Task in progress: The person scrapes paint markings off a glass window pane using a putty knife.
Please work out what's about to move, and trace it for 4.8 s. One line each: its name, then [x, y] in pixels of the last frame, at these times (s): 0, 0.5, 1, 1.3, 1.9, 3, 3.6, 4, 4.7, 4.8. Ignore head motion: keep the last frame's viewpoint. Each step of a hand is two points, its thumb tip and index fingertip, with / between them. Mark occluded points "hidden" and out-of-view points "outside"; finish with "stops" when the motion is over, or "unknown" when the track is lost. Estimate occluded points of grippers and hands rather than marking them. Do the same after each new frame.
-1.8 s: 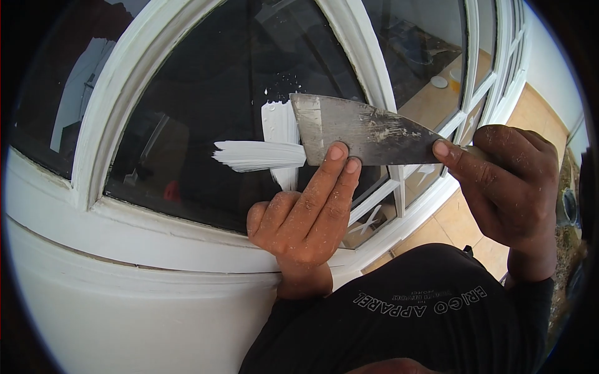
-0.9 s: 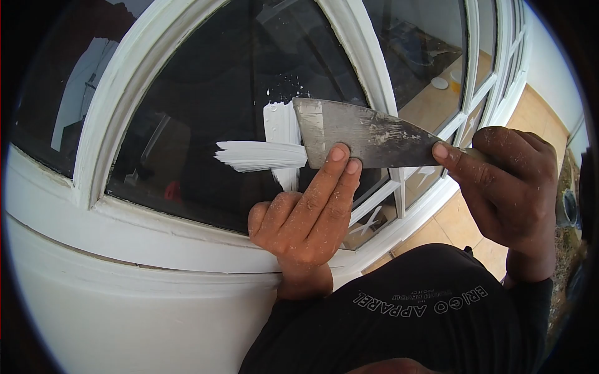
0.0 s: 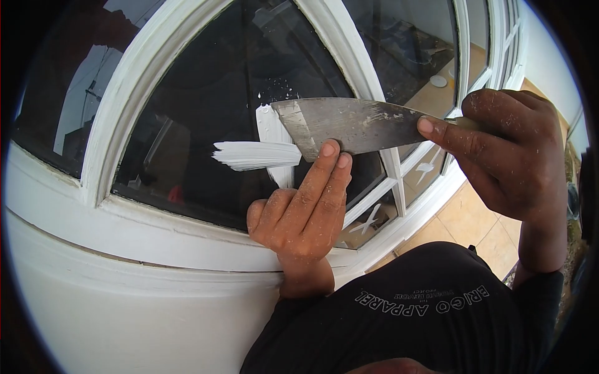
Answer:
metal putty knife with wooden handle: [379, 125] [379, 122] [369, 157] [364, 156] [363, 158] [369, 160] [371, 159] [366, 158] [381, 152] [383, 152]
left hand: [332, 169]/[341, 160] [334, 167]/[342, 159] [341, 175]/[343, 165] [327, 177]/[343, 166] [330, 176]/[344, 165] [331, 181]/[343, 170] [341, 186]/[340, 169] [337, 182]/[346, 170] [340, 174]/[349, 161] [339, 174]/[349, 161]
right hand: [456, 144]/[427, 118] [456, 139]/[423, 117] [436, 187]/[408, 158] [425, 183]/[399, 160] [424, 186]/[400, 161] [430, 188]/[405, 163] [435, 189]/[406, 164] [428, 188]/[394, 162] [433, 183]/[407, 159] [436, 184]/[411, 161]

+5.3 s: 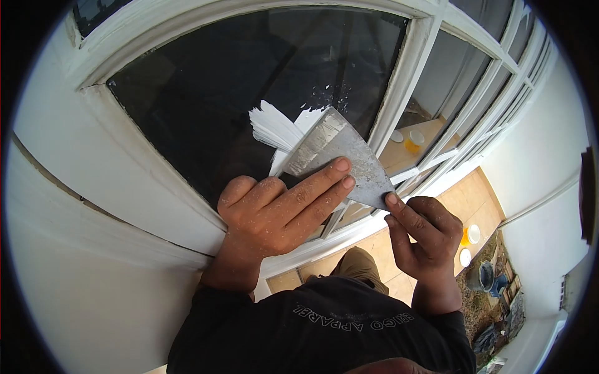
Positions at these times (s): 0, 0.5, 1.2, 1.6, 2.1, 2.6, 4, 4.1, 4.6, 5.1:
metal putty knife with wooden handle: [368, 178] [365, 177] [374, 172] [384, 165] [386, 155] [394, 149] [380, 222] [372, 226] [359, 237] [356, 234]
left hand: [328, 186]/[342, 178] [327, 188]/[337, 179] [325, 186]/[332, 176] [323, 184]/[336, 173] [323, 186]/[336, 175] [323, 184]/[335, 175] [348, 236]/[347, 204] [335, 228]/[339, 220] [332, 240]/[331, 244] [325, 232]/[328, 236]
right hand: [397, 217]/[390, 194] [391, 215]/[383, 193] [395, 210]/[394, 189] [409, 205]/[407, 183] [420, 190]/[415, 168] [427, 185]/[423, 164] [404, 232]/[411, 217] [396, 235]/[399, 218] [328, 182]/[321, 107] [323, 160]/[323, 77]

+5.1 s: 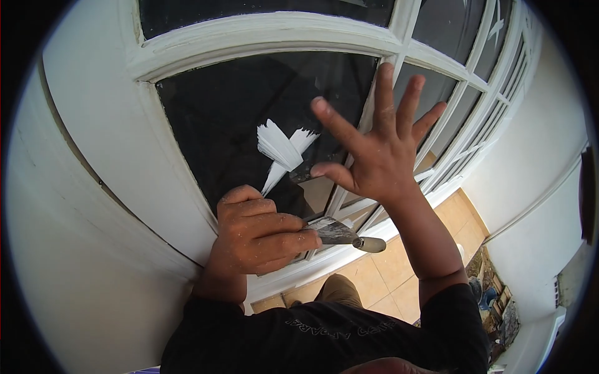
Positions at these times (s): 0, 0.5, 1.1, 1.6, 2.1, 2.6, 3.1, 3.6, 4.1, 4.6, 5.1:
metal putty knife with wooden handle: [339, 235] [341, 231] [340, 227] [382, 151] [344, 168] [338, 170] [353, 182] [363, 175] [362, 178] [376, 181] [343, 249]
left hand: [312, 235]/[315, 237] [309, 234]/[318, 236] [315, 239]/[320, 238] [309, 213]/[307, 201] [310, 213]/[308, 203] [313, 216]/[311, 204] [312, 216]/[311, 203] [312, 214]/[312, 201] [312, 215]/[311, 201] [310, 216]/[310, 201] [325, 245]/[304, 225]
right hand: [310, 171]/[312, 104] [323, 168]/[320, 125] [352, 244]/[348, 207] [394, 192]/[390, 158] [366, 207]/[350, 175] [361, 213]/[345, 177] [382, 213]/[364, 188] [400, 209]/[371, 180] [399, 210]/[372, 183] [404, 210]/[387, 187] [365, 262]/[355, 252]

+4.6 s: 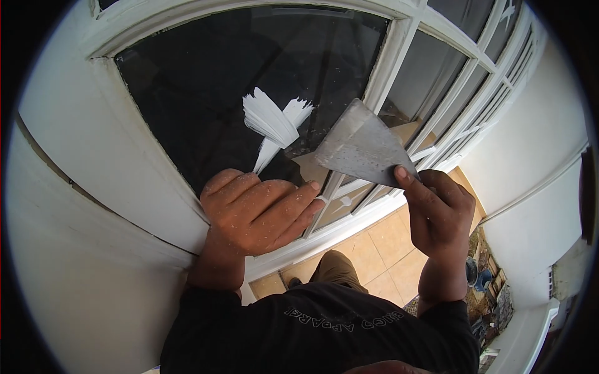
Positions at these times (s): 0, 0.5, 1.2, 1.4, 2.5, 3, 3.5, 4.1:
metal putty knife with wooden handle: [382, 159] [344, 233] [433, 239] [433, 235] [379, 239] [391, 222] [390, 146] [364, 210]
left hand: [308, 198]/[308, 182] [326, 231]/[302, 209] [308, 215]/[279, 187] [300, 208]/[272, 182] [327, 231]/[331, 205] [327, 234]/[315, 209] [322, 202]/[315, 186] [320, 212]/[311, 191]
right hand: [411, 192]/[396, 167] [367, 246]/[358, 236] [428, 251]/[443, 237] [427, 249]/[441, 234] [392, 254]/[373, 247] [395, 247]/[385, 231] [431, 171]/[407, 147] [398, 225]/[375, 192]

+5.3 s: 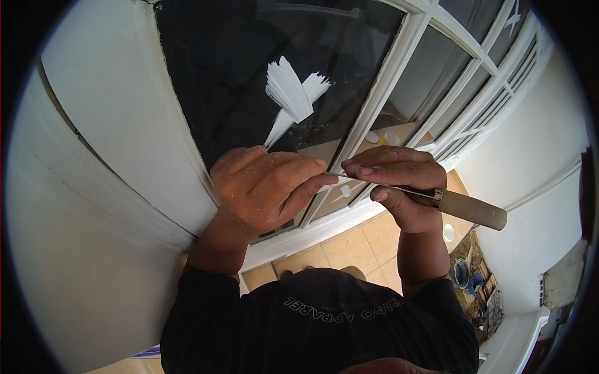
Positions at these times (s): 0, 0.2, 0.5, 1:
metal putty knife with wooden handle: [393, 187] [394, 152] [393, 112] [395, 100]
left hand: [319, 175]/[313, 160] [322, 168]/[319, 145] [318, 160]/[315, 147] [316, 158]/[321, 145]
right hand: [368, 204]/[357, 173] [392, 159]/[389, 134] [394, 112]/[389, 95] [393, 102]/[390, 84]

